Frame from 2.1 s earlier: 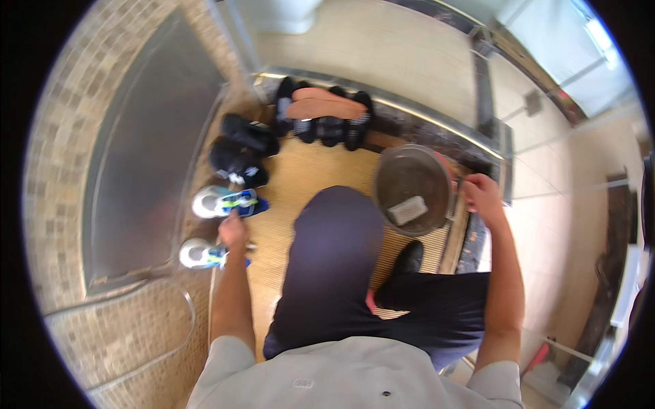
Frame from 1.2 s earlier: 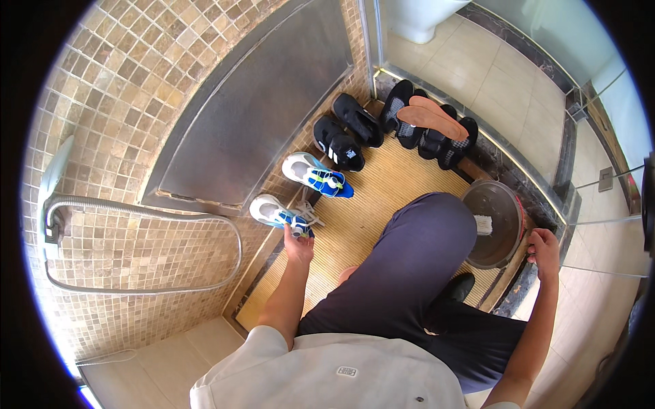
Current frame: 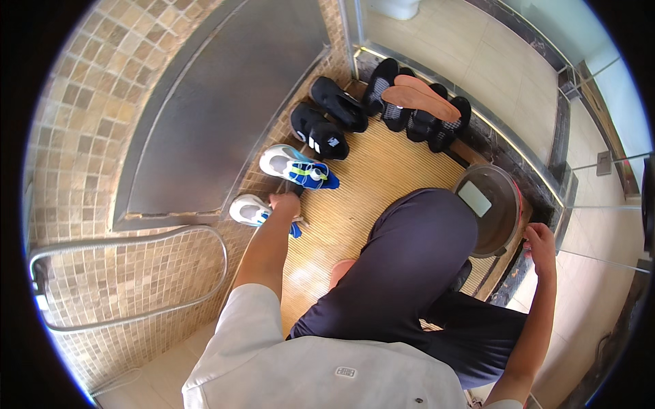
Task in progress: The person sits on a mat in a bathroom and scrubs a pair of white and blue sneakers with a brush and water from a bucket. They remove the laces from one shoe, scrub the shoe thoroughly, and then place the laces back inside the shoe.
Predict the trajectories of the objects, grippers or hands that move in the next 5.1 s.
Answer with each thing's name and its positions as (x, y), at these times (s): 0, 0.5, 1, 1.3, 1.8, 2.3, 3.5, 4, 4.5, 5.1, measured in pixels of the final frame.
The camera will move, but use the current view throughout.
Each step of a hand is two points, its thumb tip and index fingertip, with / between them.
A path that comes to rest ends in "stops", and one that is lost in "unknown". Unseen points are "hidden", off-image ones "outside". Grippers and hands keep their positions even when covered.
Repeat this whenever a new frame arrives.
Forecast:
white shoelaces: (301, 220) (304, 203) (339, 303) (261, 185) (186, 84) (183, 105) (145, 165) (156, 160) (204, 118) (183, 66)
left hand: (292, 213)/(290, 205) (292, 204)/(292, 200) (271, 178)/(272, 178) (214, 112)/(221, 110) (162, 73)/(173, 70) (165, 96)/(171, 95) (131, 169)/(131, 163) (146, 161)/(144, 155) (189, 118)/(187, 117) (172, 74)/(168, 76)

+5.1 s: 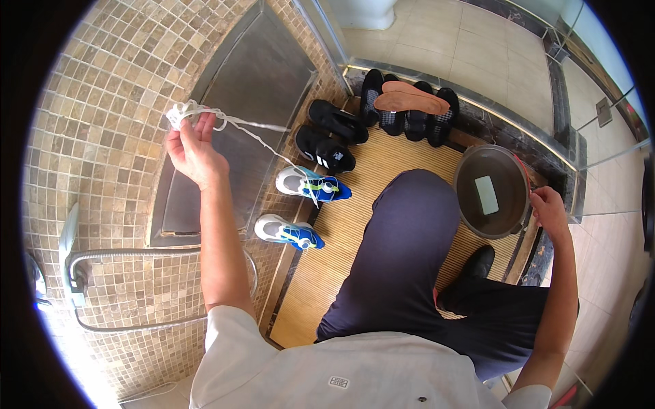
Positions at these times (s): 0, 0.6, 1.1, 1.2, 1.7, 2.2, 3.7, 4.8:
white and blue sneaker: (289, 232) (289, 232) (289, 232) (289, 232) (289, 232) (289, 232) (298, 228) (493, 168)
white shoelaces: (190, 113) (256, 173) (304, 183) (308, 183) (306, 184) (304, 186) (312, 185) hidden
pale green scrub brush: (486, 195) (486, 195) (486, 195) (486, 195) (486, 195) (486, 195) (486, 195) (521, 201)
left hand: (183, 121)/(181, 122) (253, 177)/(250, 177) (304, 190)/(295, 187) (312, 194)/(303, 187) (318, 201)/(310, 186) (322, 209)/(313, 193) (274, 242)/(283, 235) (500, 148)/(489, 147)
right hand: (533, 194)/(533, 197) (532, 195)/(532, 197) (532, 197)/(532, 199) (531, 196)/(531, 199) (531, 195)/(530, 197) (532, 197)/(530, 198) (514, 201)/(515, 203) (511, 183)/(507, 187)

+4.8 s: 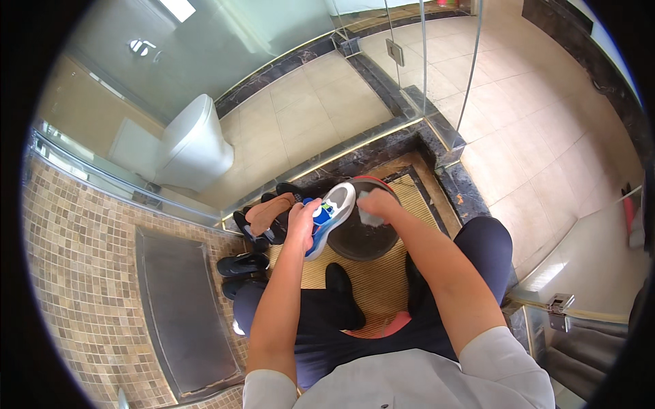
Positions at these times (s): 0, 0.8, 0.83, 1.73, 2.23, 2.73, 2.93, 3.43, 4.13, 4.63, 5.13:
white and blue sneaker: (327, 215) (367, 220) (368, 220) (370, 219) (368, 222) (369, 223) (368, 221) (356, 208) (304, 199) (296, 197) (286, 198)
pale green scrub brush: (369, 210) (368, 161) (368, 160) (364, 160) (356, 164) (363, 164) (363, 165) (363, 168) (324, 184) (334, 187) (334, 181)
left hand: (317, 199)/(314, 205) (366, 224)/(356, 221) (367, 225)/(357, 220) (372, 226)/(362, 220) (349, 223)/(355, 226) (347, 216)/(360, 220) (349, 218)/(361, 219) (334, 204)/(348, 200) (318, 204)/(319, 200) (309, 205)/(310, 201) (299, 195)/(309, 190)
right hand: (360, 202)/(367, 204) (373, 156)/(375, 152) (373, 156)/(375, 151) (372, 156)/(381, 148) (361, 163)/(368, 150) (368, 161)/(375, 149) (367, 161)/(376, 152) (365, 167)/(372, 156) (344, 206)/(327, 167) (349, 204)/(337, 168) (354, 193)/(343, 159)

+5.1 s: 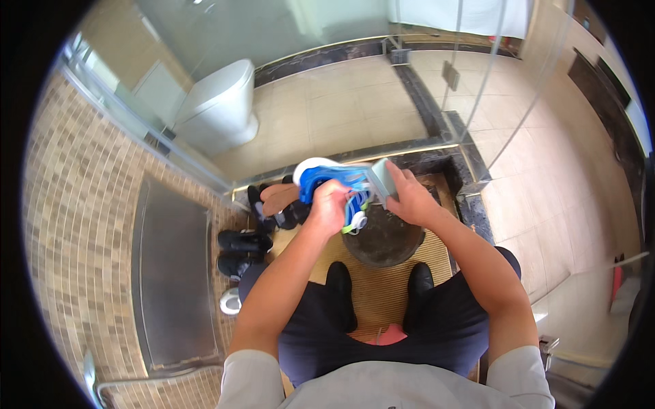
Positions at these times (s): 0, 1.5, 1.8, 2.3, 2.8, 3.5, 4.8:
white and blue sneaker: (336, 184) (336, 178) (333, 162) (338, 159) (341, 170) (354, 174) (334, 157)
pale green scrub brush: (382, 182) (370, 171) (399, 156) (391, 152) (398, 155) (388, 150) (358, 162)
left hand: (347, 186)/(357, 183) (346, 180)/(348, 176) (314, 162)/(324, 158) (352, 181)/(354, 167) (353, 185)/(354, 184) (323, 164)/(330, 164) (293, 155)/(310, 149)
right hand: (396, 199)/(395, 163) (390, 195)/(387, 154) (399, 172)/(419, 142) (388, 164)/(408, 144) (391, 175)/(414, 145) (381, 178)/(408, 145) (357, 194)/(379, 157)

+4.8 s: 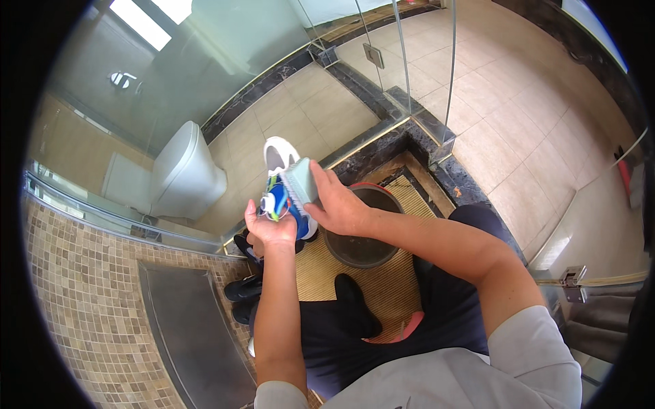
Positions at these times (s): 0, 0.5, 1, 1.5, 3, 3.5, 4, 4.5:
white and blue sneaker: (283, 186) (283, 187) (294, 192) (302, 197) (310, 202) (310, 215) (302, 206) (302, 208)
pale green scrub brush: (300, 184) (306, 219) (308, 201) (316, 163) (338, 158) (316, 190) (341, 166) (336, 156)
left hand: (246, 202)/(261, 189) (244, 202)/(267, 189) (250, 199)/(284, 188) (261, 196)/(295, 185) (265, 198)/(299, 193) (285, 198)/(313, 195) (295, 199)/(314, 200) (309, 201)/(321, 205)
right hand: (311, 214)/(317, 170) (324, 231)/(314, 191) (323, 215)/(322, 174) (326, 198)/(329, 156) (346, 187)/(347, 149) (336, 207)/(327, 169) (353, 172)/(349, 145) (337, 181)/(351, 147)

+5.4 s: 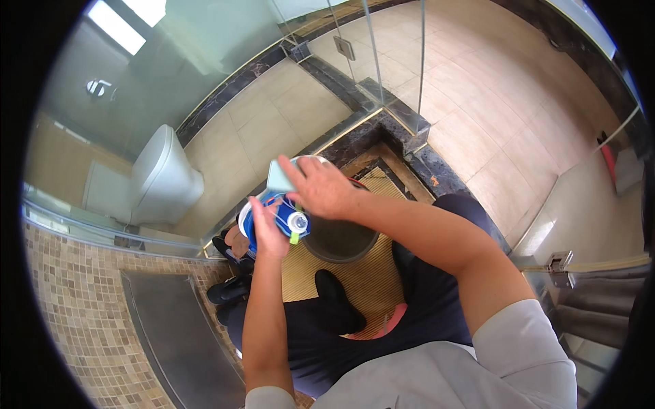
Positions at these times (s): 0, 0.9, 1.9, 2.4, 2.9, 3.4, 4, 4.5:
white and blue sneaker: (276, 212) (276, 196) (341, 216) (343, 221) (342, 225) (342, 228) (347, 224) (331, 210)
pale green scrub brush: (281, 177) (293, 198) (317, 145) (318, 148) (309, 150) (313, 150) (310, 152) (328, 175)
left hand: (246, 199)/(286, 191) (230, 210)/(252, 194) (335, 216)/(338, 214) (340, 218)/(341, 219) (347, 224)/(347, 227) (339, 243)/(337, 243) (352, 233)/(348, 225) (346, 229)/(340, 220)
right hand: (296, 189)/(293, 153) (297, 211)/(309, 178) (324, 165)/(340, 138) (325, 163)/(336, 135) (316, 169)/(329, 142) (320, 170)/(335, 148) (318, 170)/(332, 150) (334, 191)/(346, 171)

